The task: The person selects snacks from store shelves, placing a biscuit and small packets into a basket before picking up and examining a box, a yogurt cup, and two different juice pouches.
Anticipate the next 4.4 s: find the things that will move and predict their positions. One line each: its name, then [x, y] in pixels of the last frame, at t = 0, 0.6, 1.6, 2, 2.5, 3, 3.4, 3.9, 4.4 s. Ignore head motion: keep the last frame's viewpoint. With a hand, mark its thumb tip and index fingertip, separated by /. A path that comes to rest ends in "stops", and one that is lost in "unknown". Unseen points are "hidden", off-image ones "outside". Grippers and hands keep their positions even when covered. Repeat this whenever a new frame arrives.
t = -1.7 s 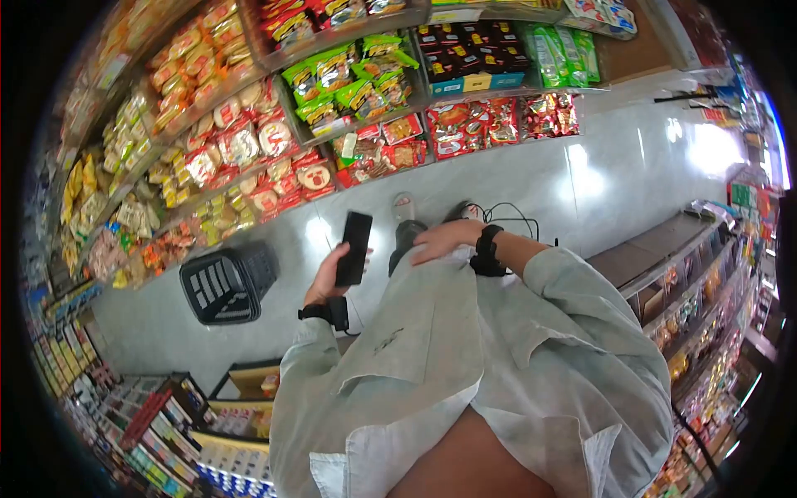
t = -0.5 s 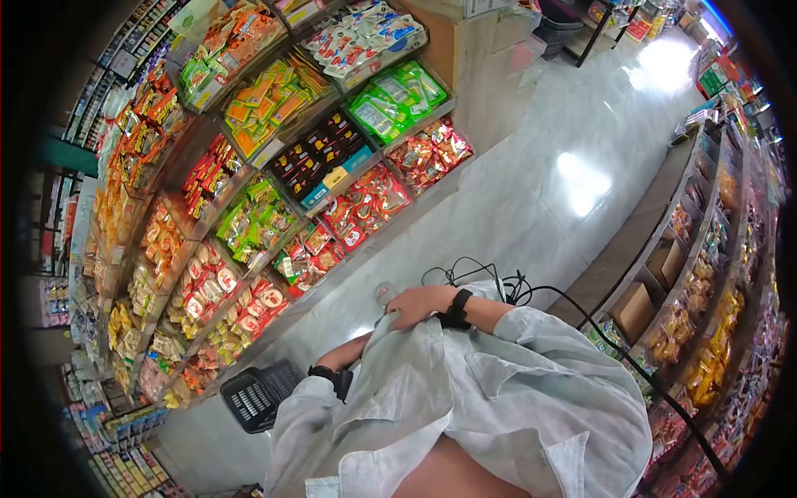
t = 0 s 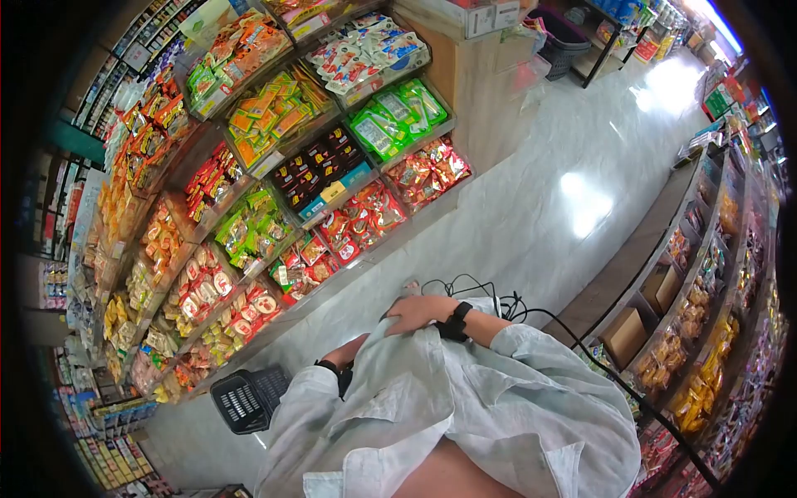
left hand: [379, 345]/[383, 338] [374, 325]/[385, 324] [418, 300]/[421, 298] [476, 259]/[477, 260] [547, 192]/[540, 186] [581, 150]/[575, 151] [632, 125]/[631, 125] [652, 111]/[649, 114] [653, 118]/[649, 119]
right hand: [389, 334]/[389, 318] [382, 313]/[392, 302] [450, 277]/[450, 268] [527, 239]/[521, 234] [650, 199]/[648, 201] [667, 297]/[664, 301] [681, 207]/[679, 210] [684, 205]/[680, 206] [710, 215]/[708, 217]

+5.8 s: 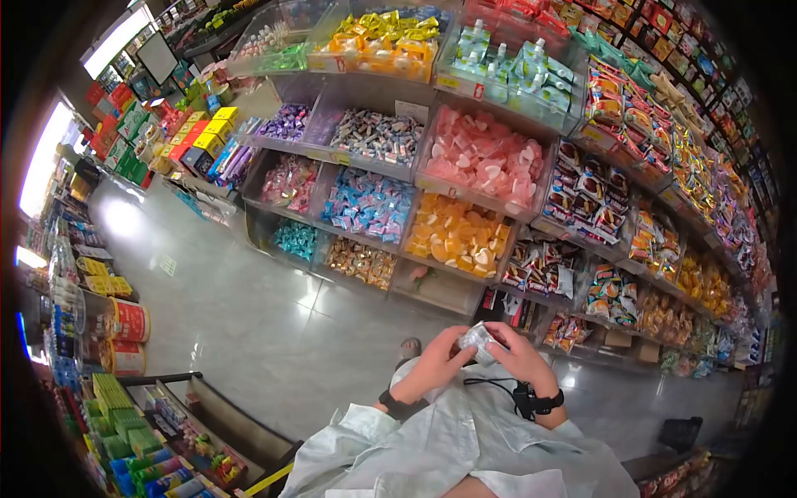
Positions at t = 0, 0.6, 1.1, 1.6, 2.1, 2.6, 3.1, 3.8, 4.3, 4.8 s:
small silver snack packet: [478, 342] [483, 338] [550, 317] hidden hidden hidden hidden hidden hidden hidden
left hand: [476, 351]/[468, 331] [472, 346]/[462, 346] [535, 344]/[534, 320] [534, 365]/[536, 347] [419, 386]/[419, 372] [281, 381]/[277, 372] [222, 295]/[220, 291] [217, 195]/[217, 189] [216, 169]/[214, 165] [221, 168]/[220, 166]
right hand: [488, 349]/[488, 327] [491, 361]/[502, 323] [560, 333]/[556, 318] [569, 311]/[554, 305] [464, 316]/[456, 315] [289, 297]/[288, 298] [228, 215]/[229, 218] [270, 174]/[273, 175] [228, 186]/[234, 187] [220, 179]/[226, 179]

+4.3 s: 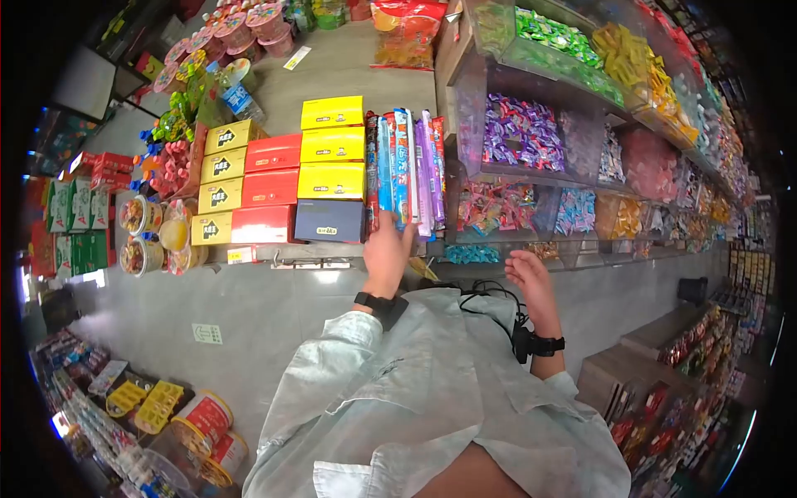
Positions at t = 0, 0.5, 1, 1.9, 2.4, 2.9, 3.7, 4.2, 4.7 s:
long blue juice pouch: [400, 167] [398, 163] [401, 175] [504, 245] [495, 250] [496, 242] [514, 243] stops
left hand: [413, 227]/[393, 220] [410, 219]/[390, 214] [406, 225]/[399, 229] [499, 328]/[490, 311] [486, 321]/[488, 305] [490, 320]/[489, 301] [491, 309]/[488, 292] [479, 301]/[483, 293] [483, 310]/[484, 291]
right hand: [518, 260]/[513, 254] [512, 259]/[507, 252] [512, 258]/[504, 249] [503, 294]/[506, 279] [507, 301]/[501, 286] [503, 299]/[507, 275] [506, 288]/[510, 260] [502, 283]/[499, 264] [503, 283]/[510, 265]

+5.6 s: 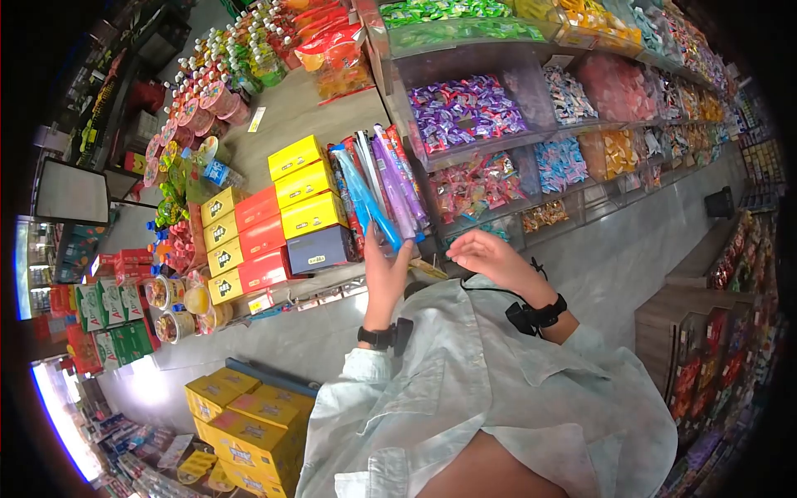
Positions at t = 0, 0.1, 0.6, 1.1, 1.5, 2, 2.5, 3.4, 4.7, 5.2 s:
red spicy tofu box: [264, 270] [264, 270] [264, 270] [264, 270] [264, 270] [264, 270] [266, 278] [291, 314] [269, 296] [273, 270]
left hand: [407, 245]/[376, 227] [403, 244]/[370, 219] [391, 266]/[384, 254] [385, 345]/[379, 337] [399, 346]/[392, 337] [299, 342]/[290, 326] [260, 321]/[236, 297] [269, 345]/[260, 324] [247, 338]/[241, 311] [233, 343]/[231, 329]
right hand: [461, 259]/[454, 249] [462, 258]/[455, 249] [438, 273]/[434, 267] [412, 291]/[407, 287] [412, 303]/[409, 299] [303, 303]/[297, 287] [276, 295]/[253, 268] [286, 277]/[291, 274] [262, 311]/[242, 284] [270, 289]/[250, 263]

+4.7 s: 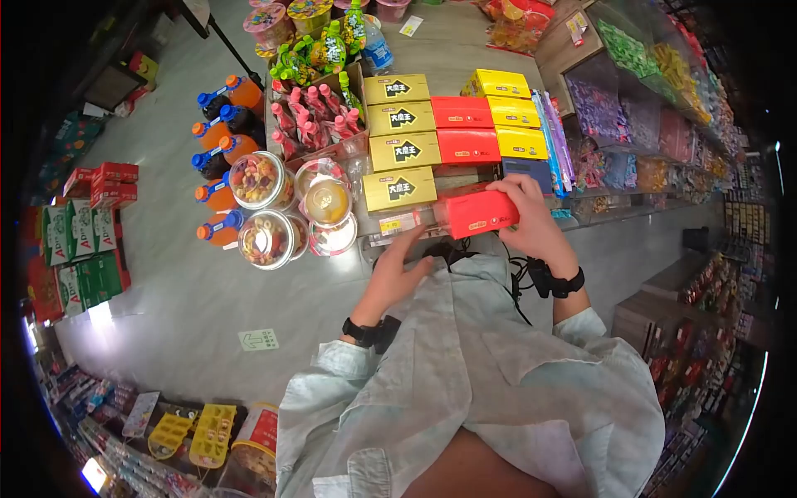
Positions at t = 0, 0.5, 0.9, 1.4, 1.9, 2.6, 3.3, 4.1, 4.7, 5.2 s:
red spicy tofu box: [481, 210] [467, 183] [461, 187] [470, 187] stops
clear yellow fruit jelly cup: [327, 200] [327, 200] [327, 200] [327, 200] [330, 198] [363, 182] [344, 290] [292, 341] [309, 312] [342, 205]
left hand: [429, 262]/[422, 225] [387, 271]/[383, 251] [389, 334]/[382, 321] [360, 357]/[356, 346] [250, 371]/[247, 363] [275, 349]/[271, 337] [351, 341]/[294, 289] [283, 386]/[238, 363] [308, 350]/[259, 308] [339, 298]/[320, 262]
right hand: [506, 224]/[495, 187] [492, 203]/[485, 167] [472, 218]/[478, 191] [399, 292]/[394, 273] [311, 248]/[309, 214] [352, 202]/[348, 183] [350, 267]/[327, 272] [274, 349]/[266, 350] [304, 340]/[295, 317] [335, 238]/[346, 194]

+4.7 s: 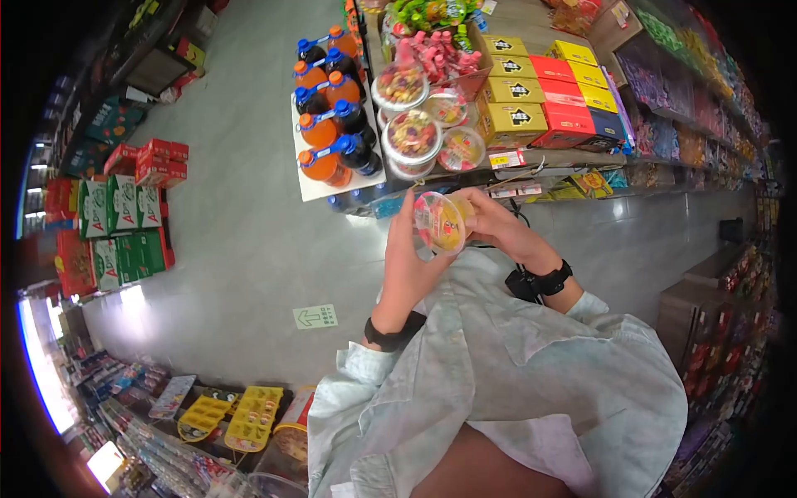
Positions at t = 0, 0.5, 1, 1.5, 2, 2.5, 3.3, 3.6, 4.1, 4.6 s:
clear yellow fruit jelly cup: [438, 223] [471, 125] [449, 125] [456, 118] stops
white yogurt cup with cereal dome lid: [412, 137] [412, 137] [412, 137] [412, 137] [410, 140] [420, 160] [482, 238] [480, 251] [434, 253] [363, 267]
left hand: [454, 245]/[411, 190] [488, 191]/[472, 155] [478, 196]/[470, 179] [419, 188]/[409, 174] [407, 187]/[378, 139] [408, 207]/[371, 147] [485, 284]/[450, 243] [483, 302]/[453, 259] [433, 312]/[395, 261] [356, 316]/[316, 275]
right hand: [467, 217]/[450, 202] [491, 130]/[499, 97] [464, 127]/[463, 92] [454, 139]/[458, 99] [401, 164]/[420, 106] [416, 188]/[451, 121] [498, 272]/[501, 207] [508, 283]/[498, 220] [442, 288]/[439, 230] [361, 295]/[374, 250]

